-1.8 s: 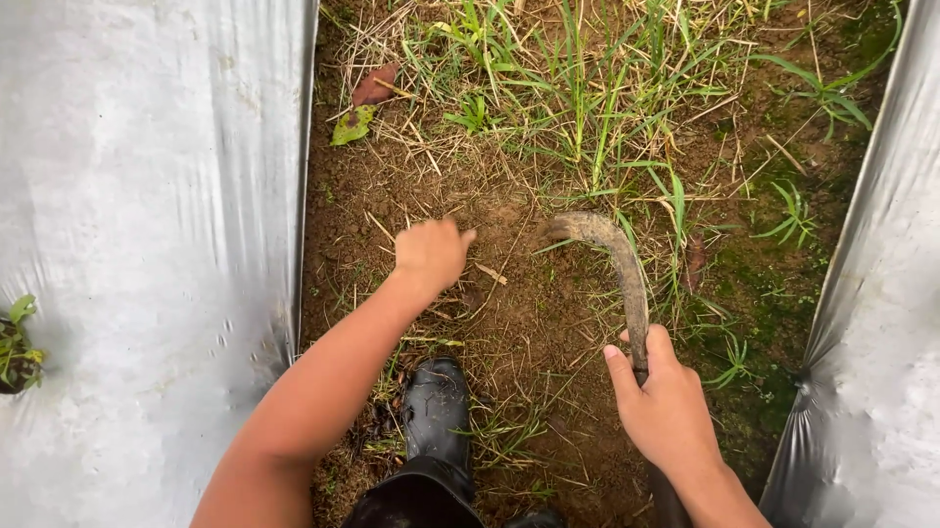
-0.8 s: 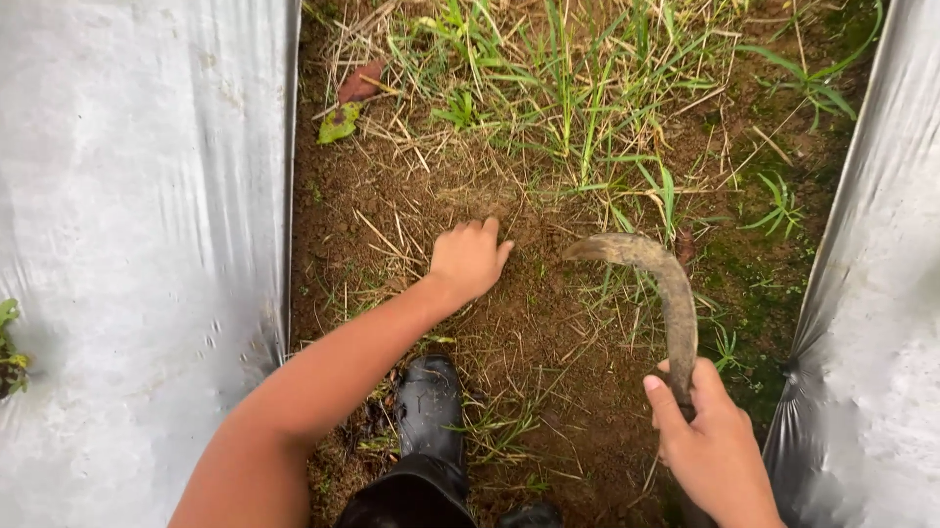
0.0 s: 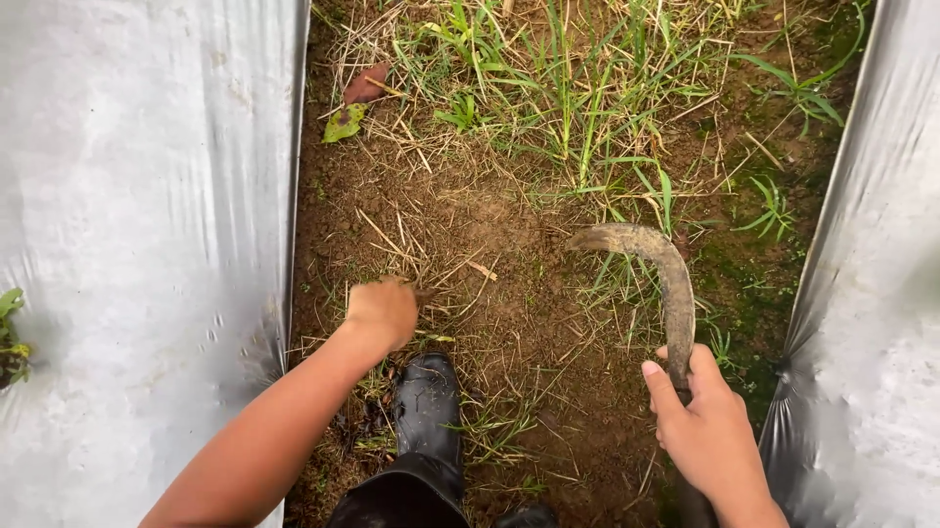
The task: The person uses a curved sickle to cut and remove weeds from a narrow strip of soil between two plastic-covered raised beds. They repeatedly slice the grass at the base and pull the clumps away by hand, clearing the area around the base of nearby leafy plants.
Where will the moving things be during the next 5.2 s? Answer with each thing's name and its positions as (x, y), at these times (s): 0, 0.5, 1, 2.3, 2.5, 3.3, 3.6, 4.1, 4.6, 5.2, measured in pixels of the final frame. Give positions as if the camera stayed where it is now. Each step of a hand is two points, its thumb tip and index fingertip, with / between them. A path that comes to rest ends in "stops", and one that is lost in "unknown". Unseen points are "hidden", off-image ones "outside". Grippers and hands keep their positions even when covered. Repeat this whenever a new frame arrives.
curved sickle with dark handle: (680, 339) (677, 339) (646, 341) (711, 344) (768, 395) (746, 479) outside outside (859, 506) (810, 469)
small green weed tuft: (723, 353) (723, 353) (723, 353) (723, 353) (723, 353) (723, 353) (723, 353) (718, 345) (703, 335) (702, 338)
left hand: (401, 305)/(385, 317) (451, 287)/(455, 272) (451, 271)/(439, 236) (479, 324)/(483, 302) (506, 324)/(510, 333) (545, 441)/(534, 401) (713, 377)/(709, 347) (734, 356)/(715, 352) (716, 348)/(701, 339) (701, 343)/(697, 341)
right hand: (649, 368)/(654, 365) (646, 369)/(652, 366) (621, 373)/(627, 365) (693, 362)/(699, 397) (734, 407)/(716, 414) (700, 488)/(697, 476) outside outside outside (805, 501)/(804, 475)

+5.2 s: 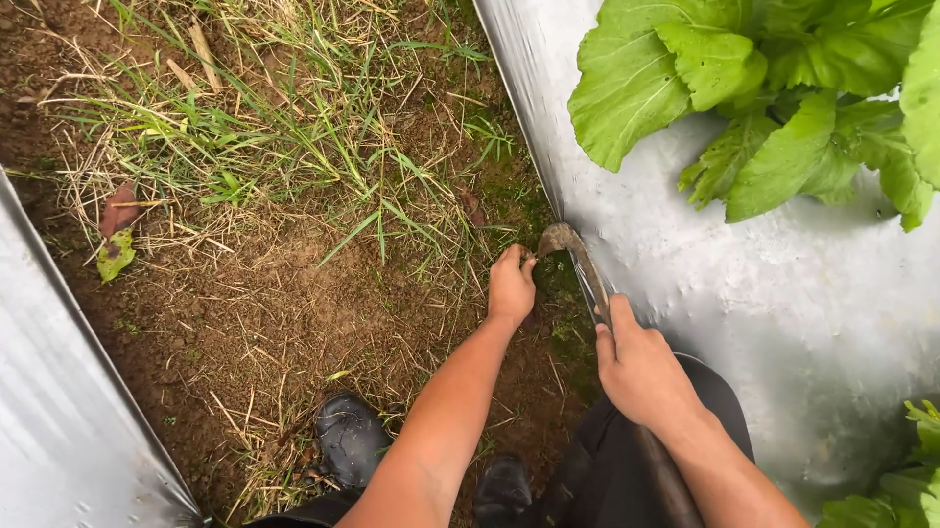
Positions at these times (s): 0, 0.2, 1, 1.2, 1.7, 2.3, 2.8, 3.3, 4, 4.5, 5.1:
curved sickle with dark handle: (602, 304) (603, 304) (596, 306) (595, 304) (592, 306) (585, 299) (596, 308) (582, 286) (566, 275) (566, 269) (577, 262)
small green weed tuft: (527, 257) (526, 256) (525, 255) (524, 255) (523, 257) (524, 252) (496, 235) (504, 232) (500, 230) stops
left hand: (527, 260)/(526, 261) (526, 259)/(527, 262) (527, 259)/(527, 263) (527, 259)/(527, 261) (530, 259)/(529, 260) (531, 256)/(514, 247) (496, 247)/(496, 251) (511, 240)/(506, 239) (509, 240)/(504, 245) (509, 240)/(504, 249) (500, 241)/(496, 247)
right hand: (606, 327)/(606, 310) (607, 330)/(607, 313) (603, 332)/(602, 310) (605, 330)/(601, 308) (599, 334)/(600, 304) (588, 328)/(590, 300) (598, 346)/(599, 341) (586, 312)/(582, 300) (571, 302)/(569, 285) (571, 293)/(571, 277) (583, 286)/(580, 278)

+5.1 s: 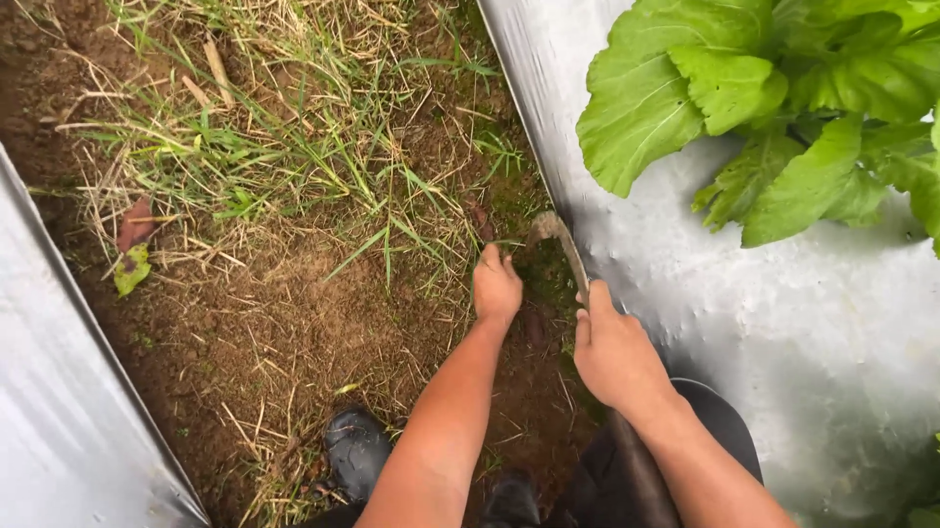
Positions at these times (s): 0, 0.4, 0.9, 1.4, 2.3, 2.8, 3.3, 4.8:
curved sickle with dark handle: (583, 287) (571, 279) (572, 284) (570, 291) (583, 292) (587, 290) (595, 292) (601, 293)
small green weed tuft: (502, 246) (466, 261) (466, 242) hidden hidden hidden hidden hidden
left hand: (508, 260)/(504, 266) (473, 274)/(469, 268) (479, 252)/(464, 245) (440, 380)/(449, 373) (465, 392)/(453, 396) (497, 313)/(493, 300) (502, 303)/(496, 301) (487, 356)/(490, 357)
right hand: (589, 313)/(587, 303) (572, 297)/(566, 292) (575, 307)/(567, 299) (575, 314)/(564, 305) (585, 314)/(578, 310) (588, 309)/(582, 307) (596, 312)/(586, 308) (604, 317)/(592, 313)

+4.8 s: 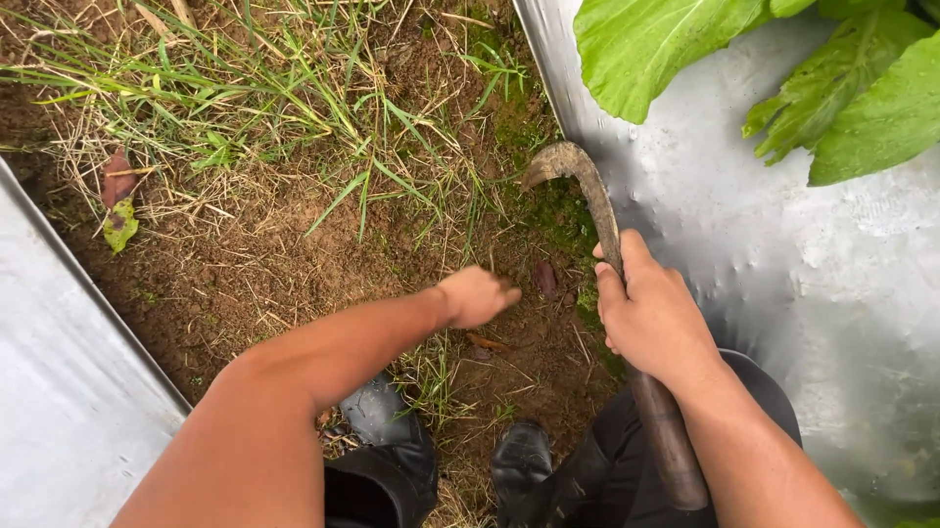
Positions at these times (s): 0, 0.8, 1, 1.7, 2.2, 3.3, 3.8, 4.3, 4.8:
left hand: (490, 305)/(495, 305) (506, 313)/(507, 309) (518, 267)/(507, 257) (520, 255)/(509, 248) (520, 291)/(509, 292) (519, 310)/(508, 309) (500, 221)/(486, 212) (504, 252)/(496, 245) (496, 212)/(499, 203)

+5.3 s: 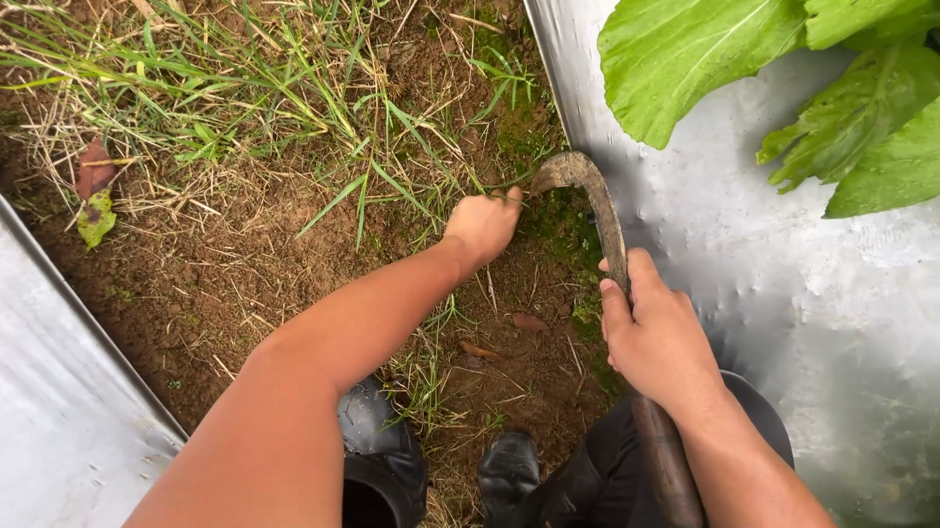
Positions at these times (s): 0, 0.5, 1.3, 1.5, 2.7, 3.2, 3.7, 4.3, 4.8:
curved sickle with dark handle: (615, 258) (613, 261) (606, 264) (603, 265) (600, 270) (591, 271) stops
left hand: (505, 217)/(505, 213) (497, 237)/(499, 230) (488, 265)/(482, 266) (478, 220)/(462, 217) (484, 307)/(474, 302) (459, 243)/(444, 229) (467, 293)/(460, 289) (455, 258)/(453, 253) (440, 274)/(423, 274)
right hand: (613, 287)/(603, 281) (610, 287)/(601, 279) (606, 292)/(595, 284) (605, 294)/(595, 284) (600, 297)/(589, 288) (588, 297)/(582, 290) stops

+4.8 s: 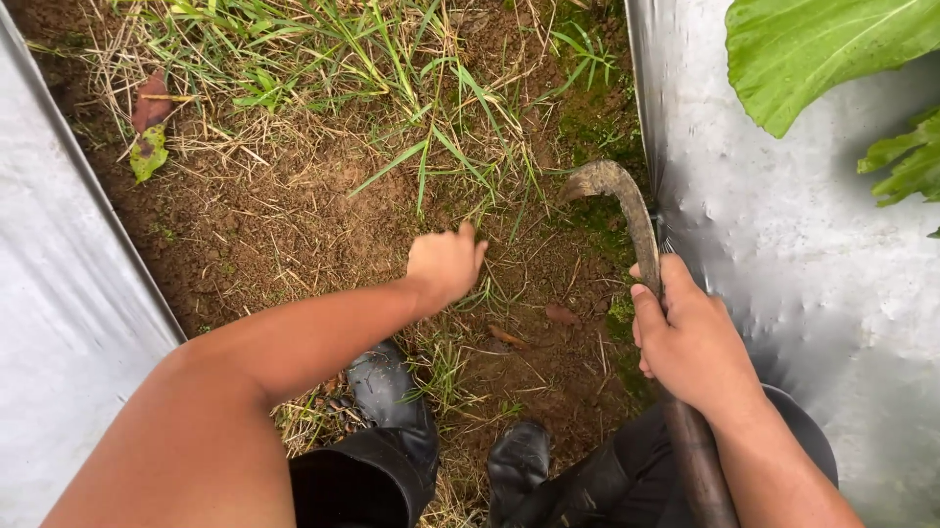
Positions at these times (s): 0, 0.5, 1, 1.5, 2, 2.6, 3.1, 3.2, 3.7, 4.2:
curved sickle with dark handle: (648, 264) (650, 264) (618, 258) (612, 238) (608, 257) (603, 257) (599, 256) (600, 257) (601, 256) (613, 230)
left hand: (482, 251)/(462, 250) (475, 302)/(472, 296) (466, 238)/(458, 230) (482, 253)/(458, 240) (466, 300)/(468, 292) (464, 277)/(458, 268) (422, 225)/(419, 215) (423, 229)/(419, 221) (455, 198)/(432, 193) (442, 236)/(440, 236)
right hand: (644, 290)/(633, 283) (648, 294)/(636, 284) (614, 283)/(603, 274) (606, 261)/(595, 250) (607, 281)/(598, 278) (602, 284)/(594, 278) (598, 286)/(590, 278) (600, 287)/(591, 278) (601, 287)/(593, 277) (588, 256)/(581, 240)

